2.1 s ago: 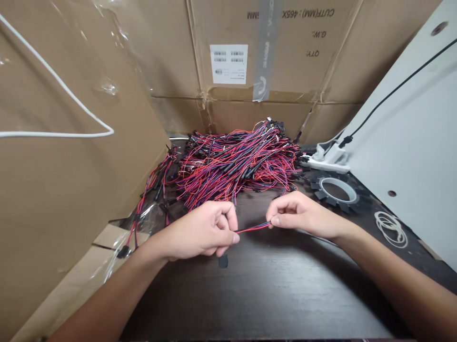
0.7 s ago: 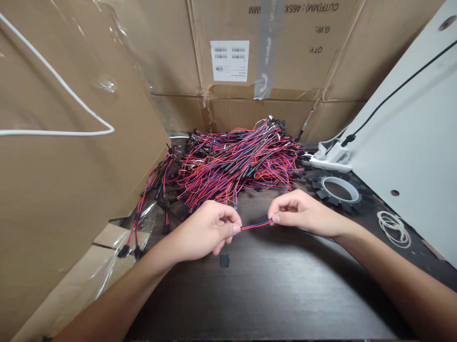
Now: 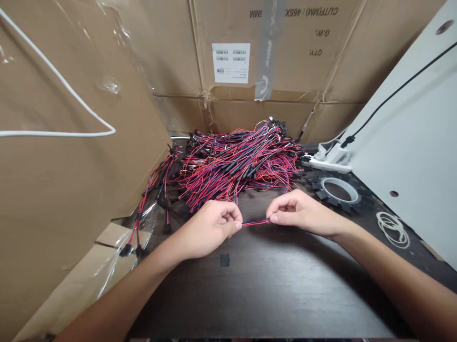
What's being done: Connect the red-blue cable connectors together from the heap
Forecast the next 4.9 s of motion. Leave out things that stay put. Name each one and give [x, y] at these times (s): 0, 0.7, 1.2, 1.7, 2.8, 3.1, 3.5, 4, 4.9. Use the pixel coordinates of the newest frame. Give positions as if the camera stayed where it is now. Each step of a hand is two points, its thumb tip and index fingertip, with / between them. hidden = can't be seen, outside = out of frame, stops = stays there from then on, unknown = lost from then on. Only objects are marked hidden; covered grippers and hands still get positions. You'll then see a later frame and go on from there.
red-blue cable with black connectors: [257, 222] [258, 224] [262, 228] [257, 229] [271, 230] [273, 228] [270, 226] [268, 227] [254, 228]
left hand: [242, 225]/[238, 232] [241, 221]/[237, 230] [241, 220]/[236, 229] [248, 229]/[252, 239] [248, 230]/[249, 237] [252, 231]/[249, 235] [251, 234]/[248, 236] [245, 228]/[247, 239] [246, 228]/[247, 241]
right hand: [267, 221]/[269, 225] [272, 226]/[275, 234] [276, 234]/[276, 239] [259, 235]/[254, 238] [256, 228]/[255, 236] [257, 228]/[256, 235] [257, 228]/[257, 236] [257, 227]/[258, 234] [256, 229]/[260, 239]

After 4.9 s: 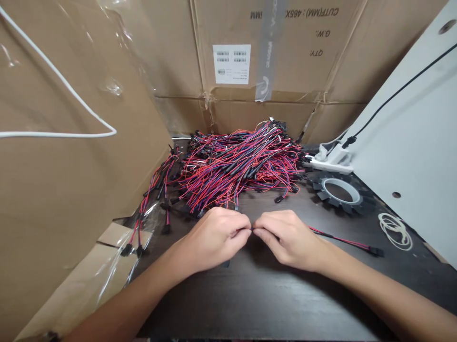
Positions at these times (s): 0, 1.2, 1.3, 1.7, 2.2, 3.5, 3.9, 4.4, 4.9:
red-blue cable with black connectors: [254, 229] [254, 227] [255, 228] [256, 227] [256, 230] [253, 233] [253, 241] stops
left hand: [246, 228]/[247, 241] [245, 227]/[247, 236] [245, 228]/[247, 237] [250, 227]/[252, 237] [249, 229]/[249, 240] [258, 229]/[251, 246] [257, 249]/[247, 255] [257, 250]/[244, 254] [256, 246]/[249, 252]
right hand: [256, 229]/[260, 239] [260, 231]/[258, 236] [261, 230]/[257, 234] [264, 230]/[260, 235] [260, 234]/[254, 231] [260, 233]/[255, 240] [256, 242]/[250, 247] stops

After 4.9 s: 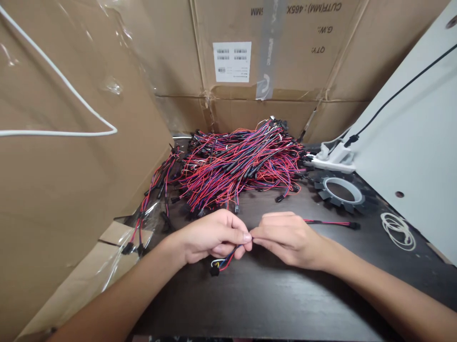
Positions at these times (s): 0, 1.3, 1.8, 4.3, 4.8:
red-blue cable with black connectors: [253, 239] [253, 235] [253, 230] [288, 227] [287, 233]
left hand: [256, 246]/[249, 252] [249, 236]/[249, 247] [248, 232]/[250, 239] [247, 228]/[245, 238] [246, 231]/[245, 241]
right hand: [258, 242]/[249, 244] [257, 236]/[254, 240] [258, 232]/[255, 234] unknown

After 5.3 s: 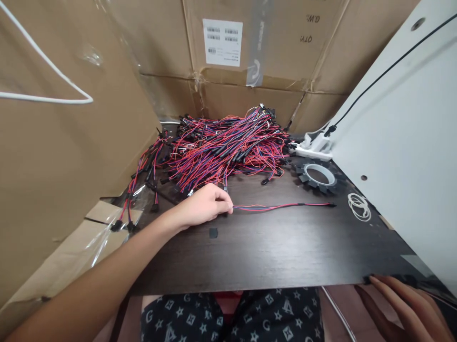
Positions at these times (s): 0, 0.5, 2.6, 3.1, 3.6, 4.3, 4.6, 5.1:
red-blue cable with black connectors: [268, 208] [269, 209] [270, 211] [269, 212] [269, 214] [228, 199] [228, 197] [231, 197]
small tape piece with pale underside: [368, 279] [368, 279] [368, 279] [343, 251] [320, 224] [222, 213] [225, 210] [228, 208]
left hand: [233, 208]/[231, 217] [234, 208]/[231, 218] [235, 210]/[231, 219] [234, 210]/[231, 220] [233, 211]/[232, 222] [222, 199]/[224, 208] [225, 197]/[223, 206] [224, 194]/[225, 205]
right hand: [370, 292]/[369, 280] [362, 285]/[368, 278] unknown

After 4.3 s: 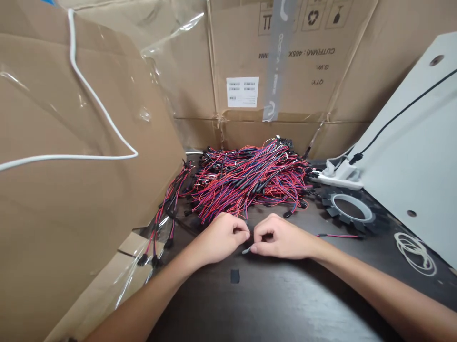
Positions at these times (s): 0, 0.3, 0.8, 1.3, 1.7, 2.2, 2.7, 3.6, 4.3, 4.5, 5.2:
red-blue cable with black connectors: [252, 235] [253, 233] [255, 232] [258, 235] [286, 252] [290, 252] [290, 260] [293, 277] [292, 277] [292, 277] [292, 283]
small tape piece with pale underside: [247, 251] [249, 248] [253, 246] [257, 250] [260, 236] [263, 238] [266, 242] [268, 261] stops
left hand: [247, 235]/[248, 245] [250, 233]/[247, 243] [248, 229]/[249, 241] [250, 231]/[251, 242] [255, 241]/[255, 253] [256, 241]/[257, 253] [259, 246]/[258, 259] [259, 259]/[254, 273] [258, 257]/[249, 272] stops
right hand: [251, 250]/[263, 254] [253, 247]/[264, 253] [256, 247]/[270, 251] [260, 250]/[269, 255] [264, 237]/[262, 230] [266, 241]/[264, 242] [266, 246]/[263, 239] [272, 257]/[258, 251] [270, 260]/[256, 250] [270, 260]/[256, 250] [267, 269]/[254, 251]

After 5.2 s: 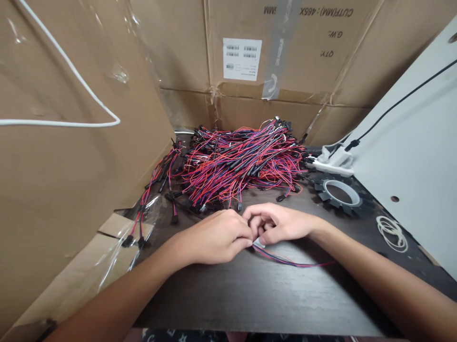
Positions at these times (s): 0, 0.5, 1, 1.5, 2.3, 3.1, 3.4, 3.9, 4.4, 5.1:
red-blue cable with black connectors: [282, 261] [283, 264] [283, 265] [279, 261] [280, 261] [278, 261] [279, 262] [279, 265] [279, 266] [278, 270]
left hand: [249, 241]/[239, 254] [250, 243]/[244, 257] [248, 243]/[246, 257] [245, 250]/[244, 261] [242, 250]/[244, 259] stops
right hand: [259, 249]/[246, 232] [261, 258]/[246, 234] [260, 259]/[247, 236] [256, 251]/[238, 233] [254, 252]/[245, 237] [255, 249]/[245, 242] [256, 249]/[245, 242] [257, 252]/[247, 245] [261, 248]/[246, 245] [259, 249]/[245, 244]

